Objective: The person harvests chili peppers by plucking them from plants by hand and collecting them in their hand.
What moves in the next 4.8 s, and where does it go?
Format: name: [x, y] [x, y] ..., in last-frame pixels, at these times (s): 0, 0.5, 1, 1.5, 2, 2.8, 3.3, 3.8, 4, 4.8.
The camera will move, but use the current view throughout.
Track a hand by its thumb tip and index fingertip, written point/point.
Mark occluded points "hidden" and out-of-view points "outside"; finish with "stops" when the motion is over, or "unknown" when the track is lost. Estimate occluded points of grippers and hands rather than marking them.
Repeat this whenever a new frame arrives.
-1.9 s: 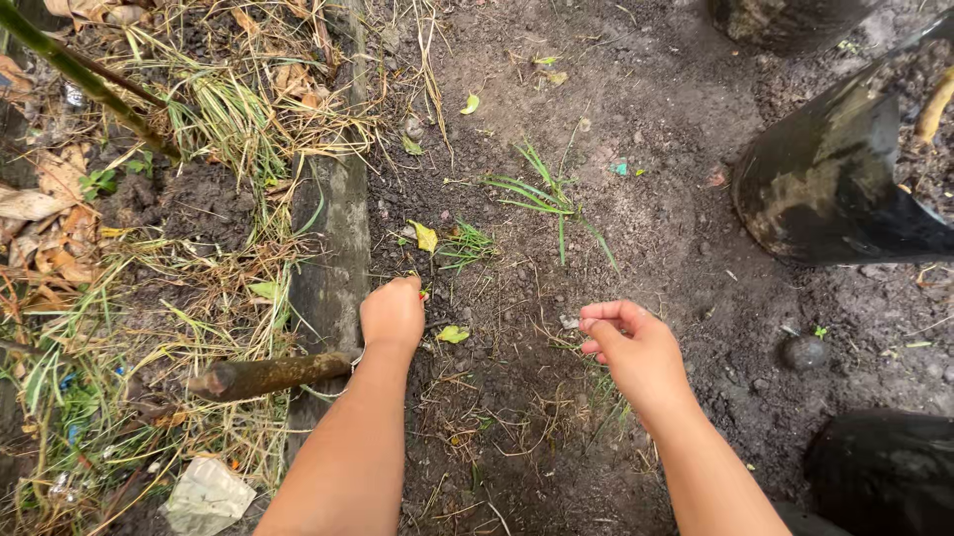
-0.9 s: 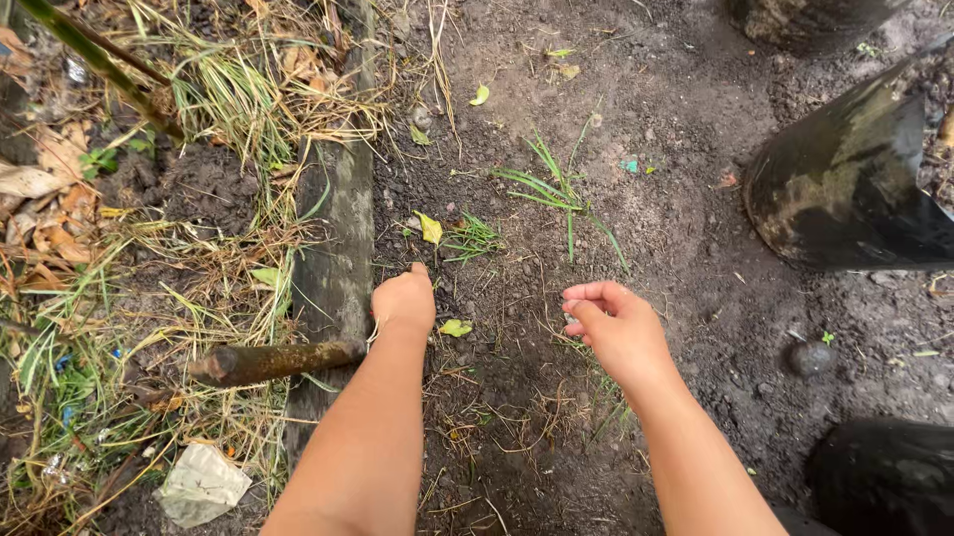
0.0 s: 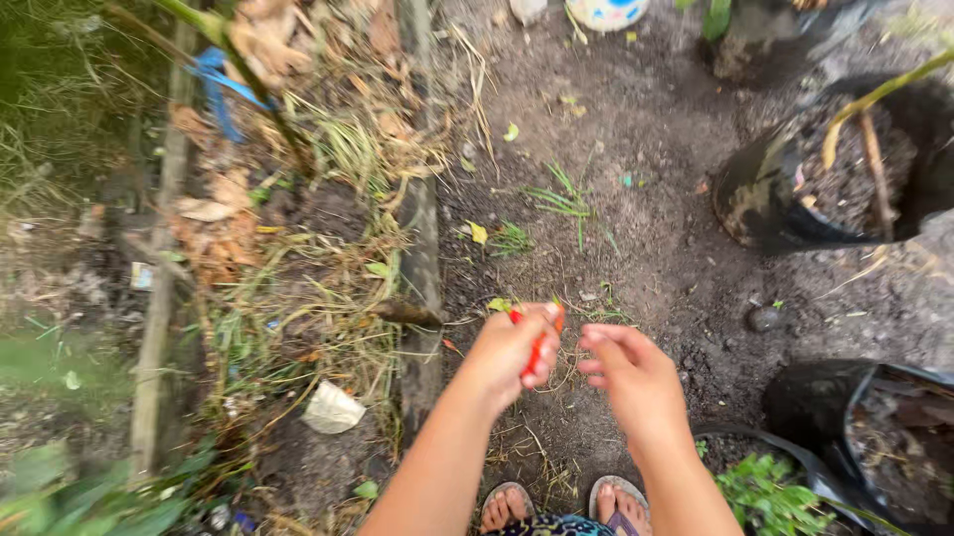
bunch of red chili peppers: [529, 345] [501, 406] [502, 408] hidden hidden [503, 444] [482, 429] [473, 356] [504, 351] [497, 352]
small red chili pepper: [558, 317] [555, 411] [592, 350] [640, 272] hidden hidden hidden [569, 307] [569, 307] [560, 305]
left hand: [553, 306]/[553, 325] [557, 399]/[554, 404] [574, 421]/[545, 408] unknown
right hand: [592, 337]/[583, 329] [576, 393]/[564, 383] [581, 365]/[576, 370] [675, 270]/[659, 277] [726, 276]/[737, 255] [509, 426]/[533, 422] [576, 345]/[554, 340] [603, 379]/[595, 370] [598, 356]/[592, 355] [605, 335]/[611, 336]

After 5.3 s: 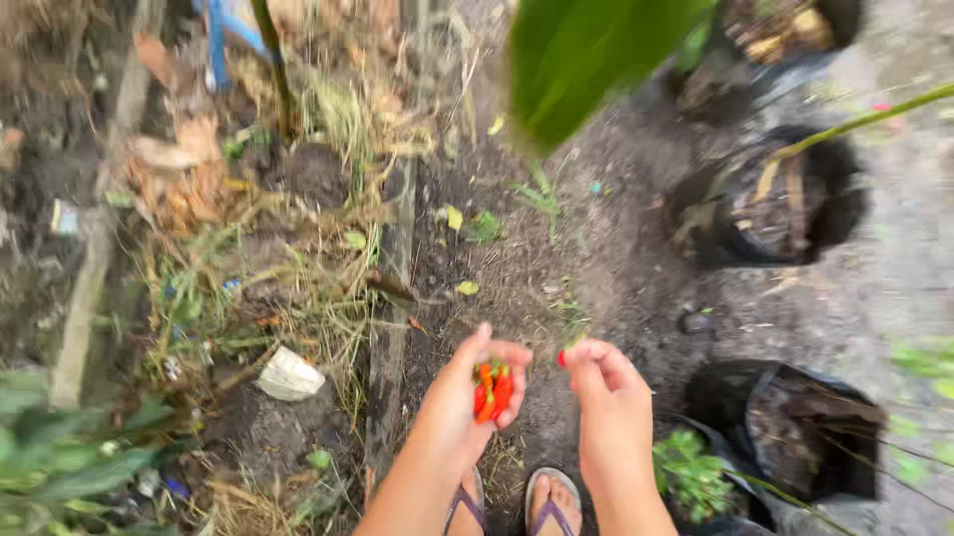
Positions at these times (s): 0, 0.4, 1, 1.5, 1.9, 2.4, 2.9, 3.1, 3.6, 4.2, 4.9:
bunch of red chili peppers: [492, 392] [475, 392] outside outside outside outside outside outside outside outside outside
left hand: [480, 328]/[523, 360] [408, 311]/[493, 330] outside outside outside outside outside outside outside outside outside
right hand: [576, 360]/[569, 361] [506, 461]/[518, 443] unknown

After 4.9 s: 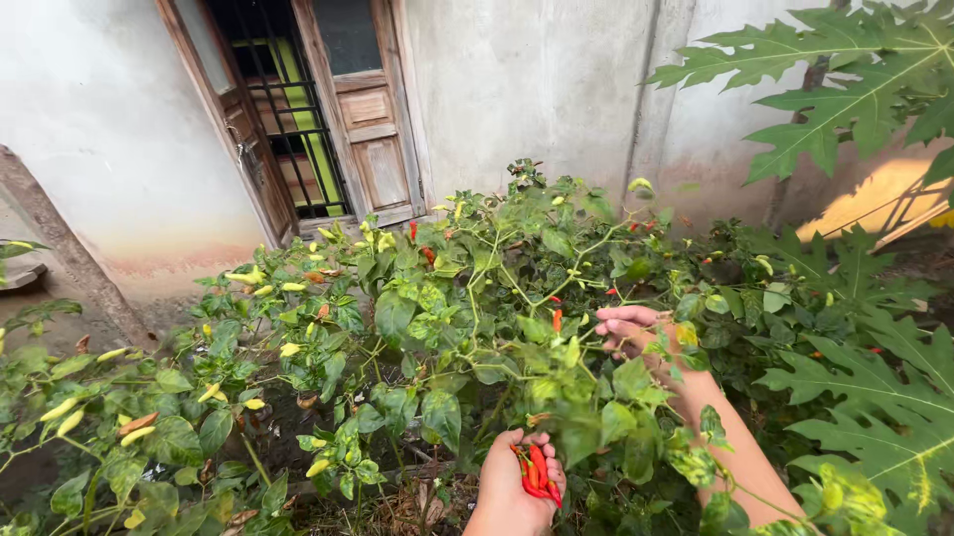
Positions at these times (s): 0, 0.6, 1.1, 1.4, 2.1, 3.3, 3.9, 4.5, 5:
bunch of red chili peppers: [535, 471] [561, 433] [564, 439] [566, 443] [565, 420] [592, 512] outside outside outside
left hand: [521, 428]/[543, 435] [524, 360]/[546, 365] [526, 352]/[546, 360] [529, 348]/[549, 354] [543, 346]/[561, 346] [590, 460]/[610, 464] [625, 522]/[646, 531] [610, 526]/outside [514, 503]/[542, 513]
right hand: [615, 322]/[603, 312] [572, 327]/[550, 306] [571, 356]/[564, 349] [575, 351]/[570, 350] [574, 361]/[573, 360] [722, 468]/[704, 458] outside outside [537, 481]/[533, 446]

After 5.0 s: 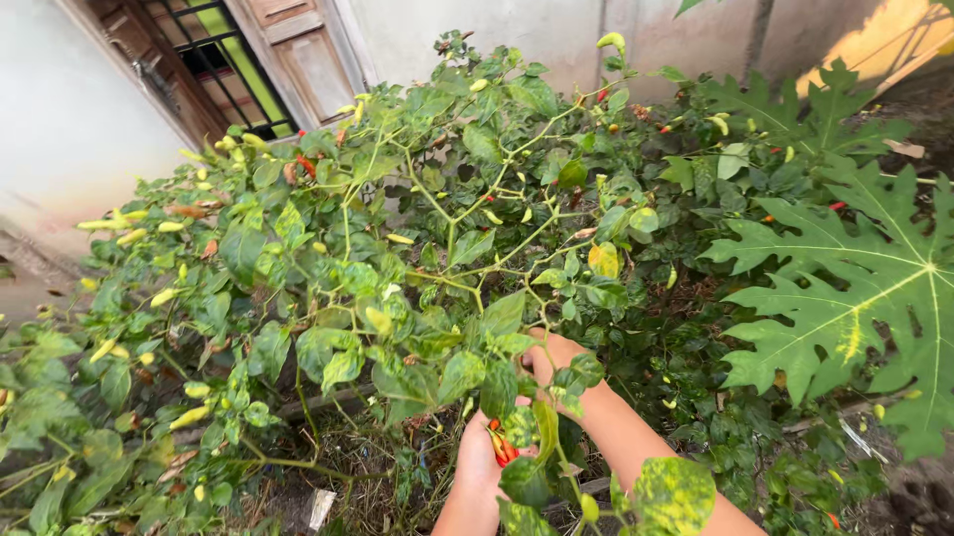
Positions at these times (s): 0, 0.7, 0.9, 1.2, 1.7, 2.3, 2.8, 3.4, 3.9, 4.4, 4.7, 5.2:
bunch of red chili peppers: [504, 447] [499, 419] [500, 415] [509, 416] [505, 402] [496, 435] [503, 446] [515, 450] [524, 478] [598, 484] [675, 508] outside
orange-red chili pepper: hidden hidden hidden hidden hidden hidden [563, 394] [541, 416] hidden hidden hidden hidden
left hand: [499, 395]/[526, 400] [489, 387]/[504, 382] [483, 379]/[510, 377] [496, 374]/[523, 374] [497, 359]/[524, 361] [493, 390]/[522, 399] [504, 403]/[530, 404] [523, 403]/[522, 413] [525, 411]/[541, 415] [606, 428]/[633, 437] [677, 444]/[705, 447] [739, 482]/[778, 498]
right hand: [518, 373]/[512, 341] [552, 380]/[551, 368] [560, 374]/[562, 365] [560, 361]/[574, 349] [552, 379]/[567, 366] [563, 377]/[565, 384] [548, 398]/[548, 394] [527, 426]/[535, 408] [559, 433]/[565, 420] [653, 473]/[659, 452] [734, 475]/[736, 469] [779, 533]/[781, 532]

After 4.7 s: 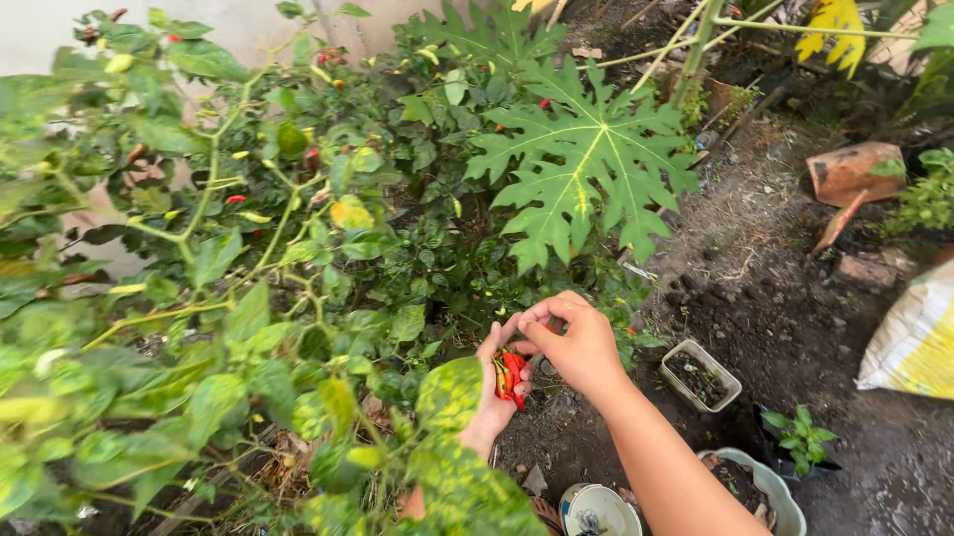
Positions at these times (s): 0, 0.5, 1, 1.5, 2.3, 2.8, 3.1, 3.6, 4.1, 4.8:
bunch of red chili peppers: [510, 377] [568, 384] [572, 381] [567, 400] [573, 404] [569, 402] [570, 407] [574, 405] [576, 406] [560, 396]
left hand: [494, 325]/[521, 318] [553, 334]/[583, 333] [567, 331]/[599, 336] [561, 352]/[593, 356] [566, 356]/[597, 358] [562, 357]/[590, 359] [566, 361]/[594, 363] [570, 362]/[598, 364] [573, 362]/[599, 364] [553, 352]/[579, 351]
right hand: [526, 327]/[529, 322] [569, 354]/[574, 353] [675, 307]/[664, 306] [640, 362]/[632, 357] [595, 354]/[602, 355] [604, 356]/[595, 353] [612, 351]/[604, 346] [639, 344]/[634, 337] [614, 358]/[611, 365] [594, 359]/[589, 364]

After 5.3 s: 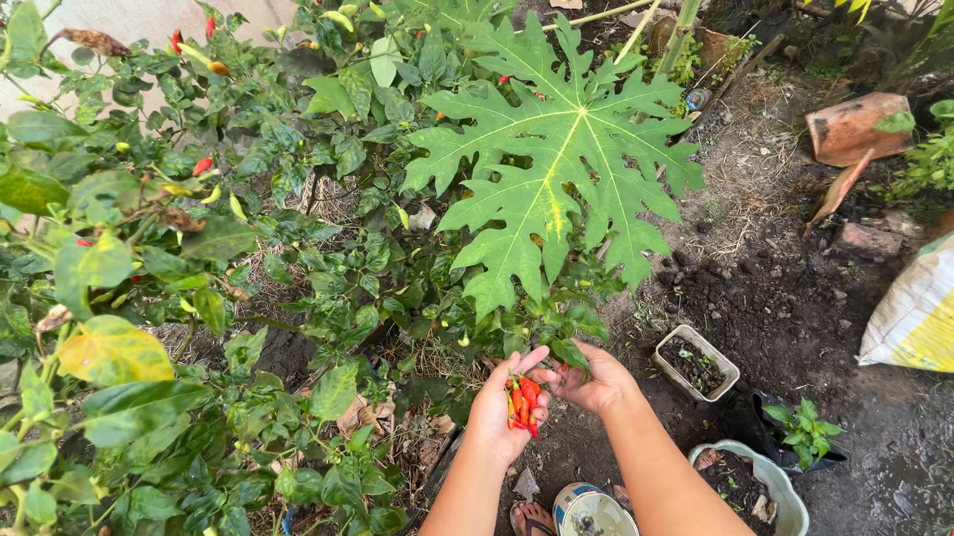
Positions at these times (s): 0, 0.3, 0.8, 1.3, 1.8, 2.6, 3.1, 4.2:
bunch of red chili peppers: [523, 404] [527, 405] [532, 403] [530, 403] [512, 397] [397, 343] [356, 315] [259, 286]
left hand: [513, 355]/[543, 349] [517, 354]/[548, 349] [523, 353]/[553, 347] [522, 354]/[554, 349] [496, 349]/[520, 353] [372, 307]/[400, 303] [319, 297]/[339, 287] [203, 256]/[237, 250]
right hand: [571, 337]/[566, 339] [569, 332]/[560, 336] [576, 347]/[569, 344] [610, 361]/[608, 364] [500, 356]/[503, 350] [351, 316]/[362, 305] [287, 293]/[289, 270] [230, 224]/[240, 205]

